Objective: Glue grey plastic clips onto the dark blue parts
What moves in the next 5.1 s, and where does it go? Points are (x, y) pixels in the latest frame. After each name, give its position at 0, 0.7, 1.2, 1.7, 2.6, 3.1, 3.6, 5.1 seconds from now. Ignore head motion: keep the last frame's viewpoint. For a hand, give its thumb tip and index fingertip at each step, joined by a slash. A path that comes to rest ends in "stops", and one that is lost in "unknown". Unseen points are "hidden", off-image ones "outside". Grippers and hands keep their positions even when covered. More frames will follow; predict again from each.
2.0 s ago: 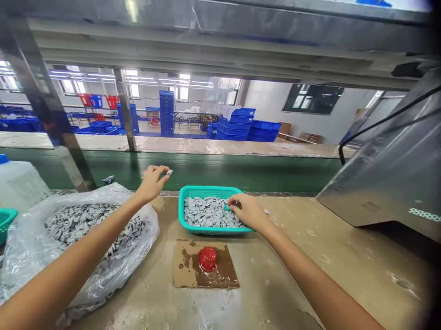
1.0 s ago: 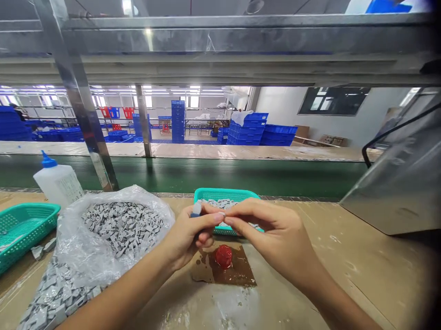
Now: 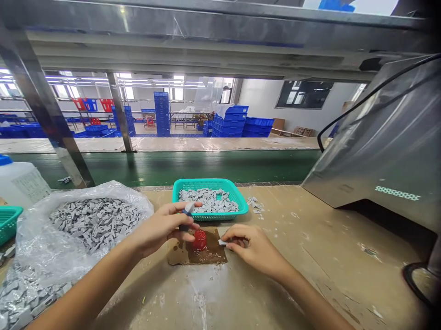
dark blue part with grey tip: (187, 213) (199, 222) (201, 220) (200, 222) (215, 241) (203, 223) (175, 179) (157, 179)
small grey plastic clip: (223, 242) (221, 246) (221, 246) (220, 238) (224, 237) (211, 225) hidden hidden
left hand: (196, 219)/(201, 209) (197, 213)/(201, 210) (209, 229)/(209, 220) (209, 233)/(205, 222) (227, 253)/(213, 241) (220, 233)/(216, 228) (179, 168)/(187, 171) (164, 175)/(161, 172)
right hand: (230, 242)/(221, 243) (229, 244)/(220, 250) (231, 246)/(220, 251) (229, 236)/(220, 242) (231, 241)/(225, 236) (225, 250)/(210, 228) (237, 198)/(227, 191) unknown

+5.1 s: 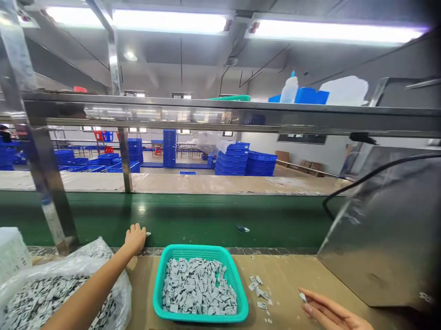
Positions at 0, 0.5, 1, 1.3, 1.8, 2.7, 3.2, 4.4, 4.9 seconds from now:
dark blue part with grey tip: (146, 235) (31, 235) stops
dark blue part with grey tip: (243, 229) (237, 227) (228, 225) (135, 322) outside outside outside hidden outside
small grey plastic clip: hidden hidden (315, 316) (274, 314) outside outside outside outside hidden
left hand: (152, 234)/(150, 228) (245, 241)/(247, 230) (234, 227)/(232, 221) (149, 314)/(156, 285) outside outside outside outside outside/(113, 304)

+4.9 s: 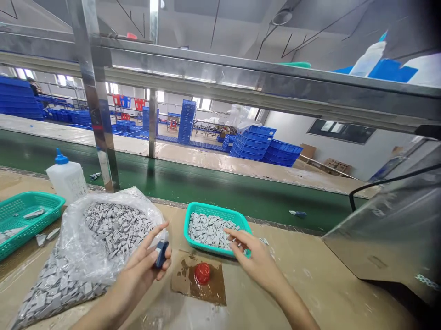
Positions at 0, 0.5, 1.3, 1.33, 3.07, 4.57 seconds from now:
dark blue part with grey tip: (161, 252) (168, 182) (171, 185) (171, 185) (144, 188) (144, 188)
dark blue part with grey tip: (298, 214) (298, 214) (298, 214) (298, 214) hidden (195, 231)
small grey plastic clip: hidden hidden (229, 224) (229, 224) (316, 276) (219, 284)
left hand: (162, 247)/(167, 225) (177, 176)/(174, 161) (175, 179)/(177, 180) (175, 179)/(177, 180) (262, 211)/(259, 208) (196, 234)/(193, 228)
right hand: (230, 242)/(220, 228) (234, 236)/(222, 234) (231, 225)/(227, 224) (231, 224)/(228, 224) (318, 275)/(312, 277) (224, 289)/(221, 286)

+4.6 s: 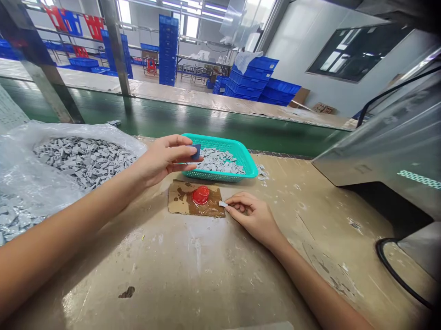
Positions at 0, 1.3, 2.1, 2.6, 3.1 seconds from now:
dark blue part with grey tip: (195, 152) (222, 182) (184, 132) (177, 131) (175, 131)
small grey plastic clip: (223, 204) (230, 181) hidden hidden hidden
left hand: (198, 149)/(192, 145) (226, 192)/(220, 186) (184, 131)/(196, 124) unknown
right hand: (227, 206)/(224, 204) (232, 184)/(233, 180) (235, 175)/(224, 142) (305, 178)/(293, 178) (313, 173)/(303, 175)

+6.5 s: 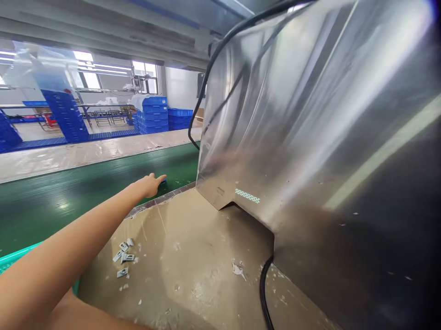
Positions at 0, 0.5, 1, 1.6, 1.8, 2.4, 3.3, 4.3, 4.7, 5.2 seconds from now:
dark blue part with grey tip: (163, 184) (156, 186) (124, 169) hidden hidden hidden hidden hidden hidden hidden
left hand: (161, 187)/(164, 177) (155, 189)/(153, 185) (122, 174)/(131, 168) unknown

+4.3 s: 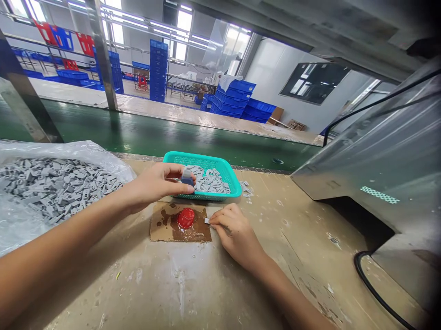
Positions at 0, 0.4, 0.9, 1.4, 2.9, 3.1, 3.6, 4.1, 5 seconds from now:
dark blue part with grey tip: (187, 179) (193, 180) (199, 182) (200, 183) (151, 133) (152, 142) (155, 149) (134, 148) (134, 148)
dark blue part with grey tip: (278, 161) (278, 161) (278, 161) (278, 161) (278, 161) (278, 161) (278, 161) (238, 162) (181, 163)
small grey plastic clip: (207, 221) (208, 229) (224, 171) (207, 173) hidden hidden hidden hidden hidden
small grey plastic clip: hidden hidden hidden hidden (214, 166) (215, 168) (220, 165) (213, 168) (194, 176)
left hand: (195, 189)/(194, 180) (194, 181)/(201, 175) (204, 179)/(204, 172) (205, 183)/(196, 179) (174, 123)/(176, 129) (166, 129)/(163, 137) (170, 145)/(168, 141) (234, 157)/(232, 155) (200, 172)/(190, 173)
right hand: (215, 222)/(209, 229) (216, 226)/(209, 235) (223, 175)/(224, 171) (210, 173)/(208, 173) (219, 169)/(210, 163) (219, 170)/(213, 164) (219, 166)/(216, 163) (219, 172)/(221, 169) (197, 174)/(190, 174)

